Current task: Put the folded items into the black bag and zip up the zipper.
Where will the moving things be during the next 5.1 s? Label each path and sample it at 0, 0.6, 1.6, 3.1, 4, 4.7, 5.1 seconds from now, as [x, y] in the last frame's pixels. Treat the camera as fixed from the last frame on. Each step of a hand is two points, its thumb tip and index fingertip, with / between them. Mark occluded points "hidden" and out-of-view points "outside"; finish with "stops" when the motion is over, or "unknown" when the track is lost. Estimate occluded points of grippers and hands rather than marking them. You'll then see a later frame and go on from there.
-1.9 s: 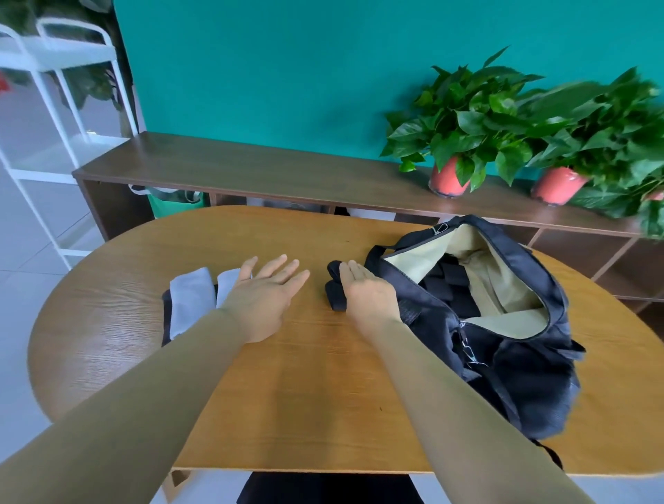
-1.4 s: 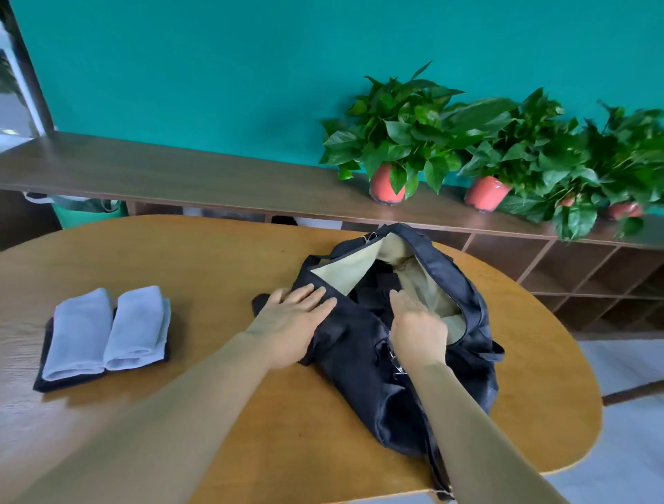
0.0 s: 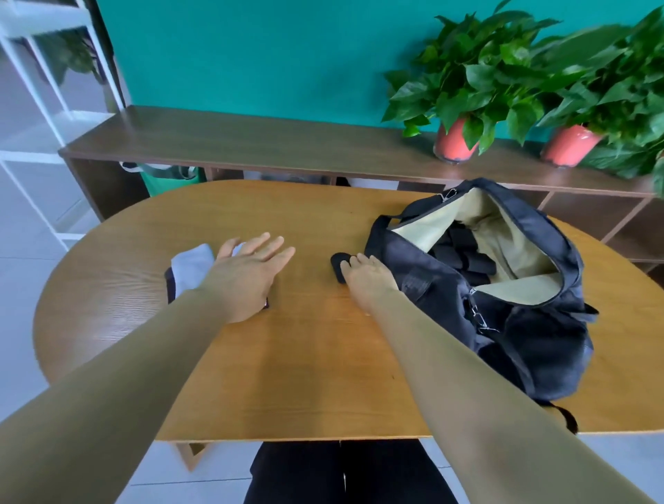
black duffel bag: [486, 289] [486, 289] [486, 289] [486, 289] [486, 289] [484, 299] [475, 302]
small rolled black sock: [341, 267] [342, 288] hidden hidden hidden hidden hidden
folded light grey cloth: [238, 250] [238, 250] [238, 250] [238, 250] [254, 265] [492, 254] [483, 271]
left hand: [265, 275]/[291, 239] [276, 286]/[307, 252] [384, 261]/[422, 231] [172, 308]/[202, 261] [201, 294]/[227, 252] [469, 288]/[470, 261] [455, 299]/[454, 300]
right hand: [359, 279]/[346, 256] [364, 297]/[350, 299] [488, 291]/[482, 270] [247, 269]/[261, 275] [274, 268]/[270, 254] [518, 256]/[508, 257] [501, 261]/[485, 262]

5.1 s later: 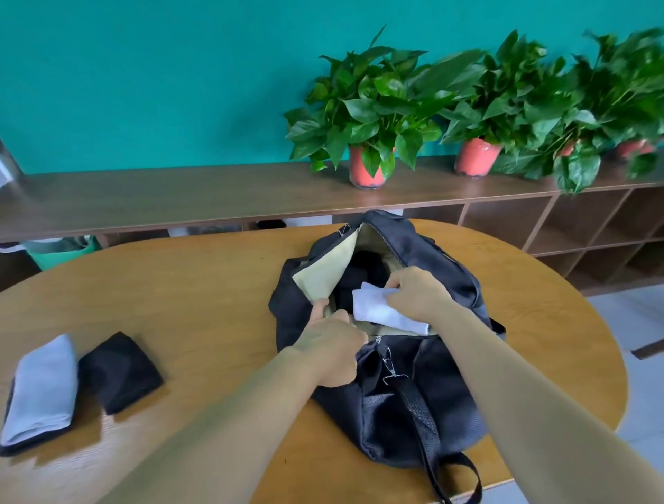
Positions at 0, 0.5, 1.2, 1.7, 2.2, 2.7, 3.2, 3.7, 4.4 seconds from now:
black duffel bag: [386, 341] [384, 351] [384, 356] [387, 354] [386, 354] [406, 340] [406, 340] [406, 340] [391, 357]
folded light grey cloth: [384, 309] [369, 331] [361, 346] [367, 344] [378, 351] [377, 356] stops
folded black cloth: [120, 372] [120, 372] [120, 372] [120, 372] [120, 372] [120, 372] [120, 372] [153, 356] [367, 319]
left hand: [353, 349]/[351, 350] [354, 363]/[378, 366] [344, 366]/[345, 369] [357, 371]/[359, 375] [345, 365]/[361, 352] [133, 377]/[160, 350] [45, 407]/[77, 367] [97, 385]/[125, 342] [318, 332]/[346, 321]
right hand: [401, 295]/[386, 298] [376, 319]/[359, 327] [388, 352]/[381, 358] [391, 361]/[387, 354] [416, 339]/[413, 347] [240, 303]/[241, 309] [115, 369]/[143, 358] [170, 356]/[173, 349] [380, 324]/[377, 307]

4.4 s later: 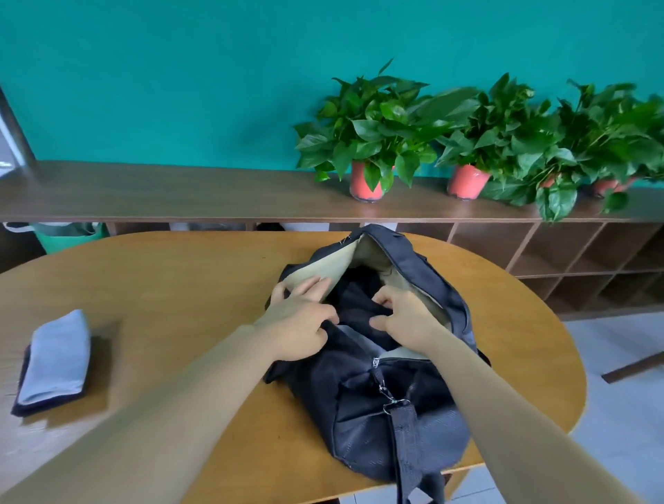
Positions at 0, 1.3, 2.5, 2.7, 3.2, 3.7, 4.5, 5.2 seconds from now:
folded light grey cloth: [56, 356] [56, 356] [56, 356] [56, 356] [56, 356] [62, 352] [369, 311] [359, 336]
left hand: [317, 322]/[342, 315] [313, 329]/[320, 342] [223, 326]/[234, 309] [127, 336]/[144, 320] [16, 376]/[42, 341] [32, 383]/[45, 342] [274, 315]/[289, 277] [317, 330]/[331, 335]
right hand: [372, 320]/[370, 305] [405, 358]/[409, 362] [338, 332]/[354, 331] [233, 317]/[245, 317] [73, 350]/[99, 353] [89, 358]/[89, 357] [401, 306]/[403, 313] [380, 340]/[378, 318]

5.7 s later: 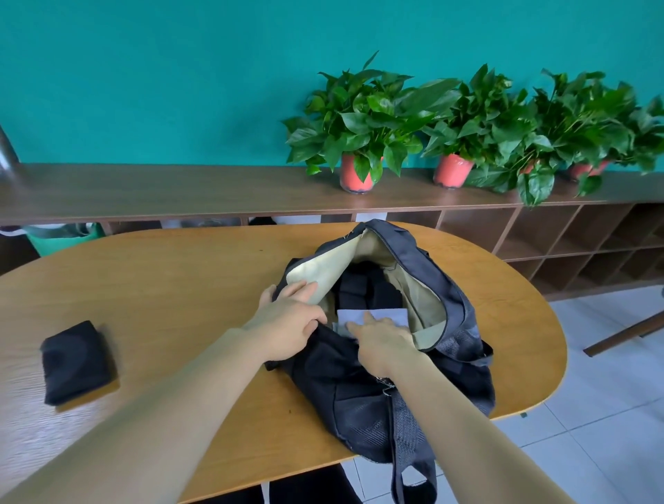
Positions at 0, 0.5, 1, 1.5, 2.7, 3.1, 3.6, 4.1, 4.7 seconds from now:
folded black cloth: [77, 363] [77, 363] [77, 363] [108, 355] [369, 323] [367, 342] [372, 341] [375, 344] [385, 345]
left hand: [314, 315]/[329, 320] [107, 330]/[140, 311] [17, 394]/[47, 360] [74, 392]/[110, 358] [335, 325]/[346, 337] [332, 335]/[341, 347] [335, 333]/[345, 344] [341, 330]/[352, 339] [321, 308]/[308, 264]
right hand: [374, 349]/[353, 327] [223, 365]/[208, 373] [72, 361]/[104, 356] [107, 361]/[120, 356] [390, 320]/[381, 325] [383, 347]/[382, 346] [395, 346]/[397, 342] [401, 332]/[374, 326] [426, 317]/[448, 279]

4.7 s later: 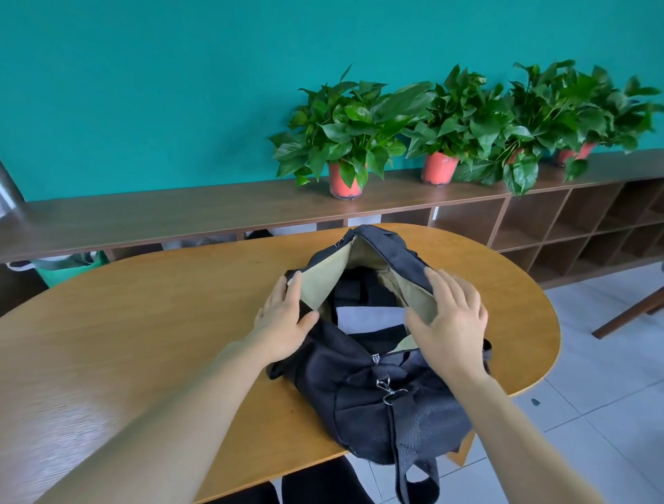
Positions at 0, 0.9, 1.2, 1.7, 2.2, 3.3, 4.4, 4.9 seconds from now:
black duffel bag: [376, 348] [312, 298] [299, 298] [290, 293] [291, 294] [226, 310] [234, 316] [247, 307]
left hand: [313, 310]/[298, 270] [281, 294]/[277, 271] [277, 298]/[278, 275] [230, 247]/[238, 218] [237, 233]/[253, 219] [92, 295]/[116, 278] [220, 292]/[230, 259] [323, 241]/[321, 249]
right hand: [412, 309]/[428, 271] [327, 282]/[320, 261] [314, 285]/[303, 262] [334, 286]/[335, 263] [332, 304]/[332, 300] [334, 242]/[342, 242] [348, 251]/[339, 248] [342, 257]/[338, 248]

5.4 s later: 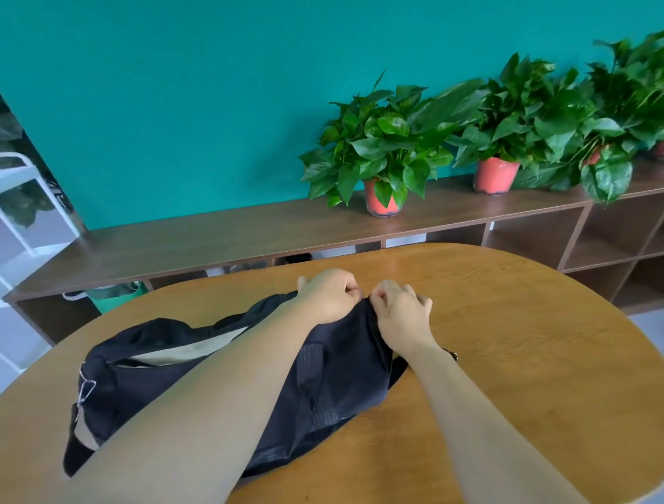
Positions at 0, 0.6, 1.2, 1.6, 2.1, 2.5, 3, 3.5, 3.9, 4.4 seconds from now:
left hand: [357, 284]/[360, 296] [340, 280]/[355, 281] [346, 277]/[334, 297] [343, 280]/[341, 289] [356, 292]/[346, 303] [346, 282]/[341, 289] [339, 283]/[337, 291] [222, 316]/[222, 321] [75, 355]/[72, 363] [91, 386]/[92, 342]
right hand: [383, 293]/[374, 298] [371, 286]/[355, 284] [365, 286]/[350, 277] [362, 291]/[348, 282] [363, 292]/[348, 283] [364, 291]/[351, 286] [355, 289]/[357, 278] [368, 285]/[375, 277] [369, 283]/[376, 271] [356, 327]/[357, 288]

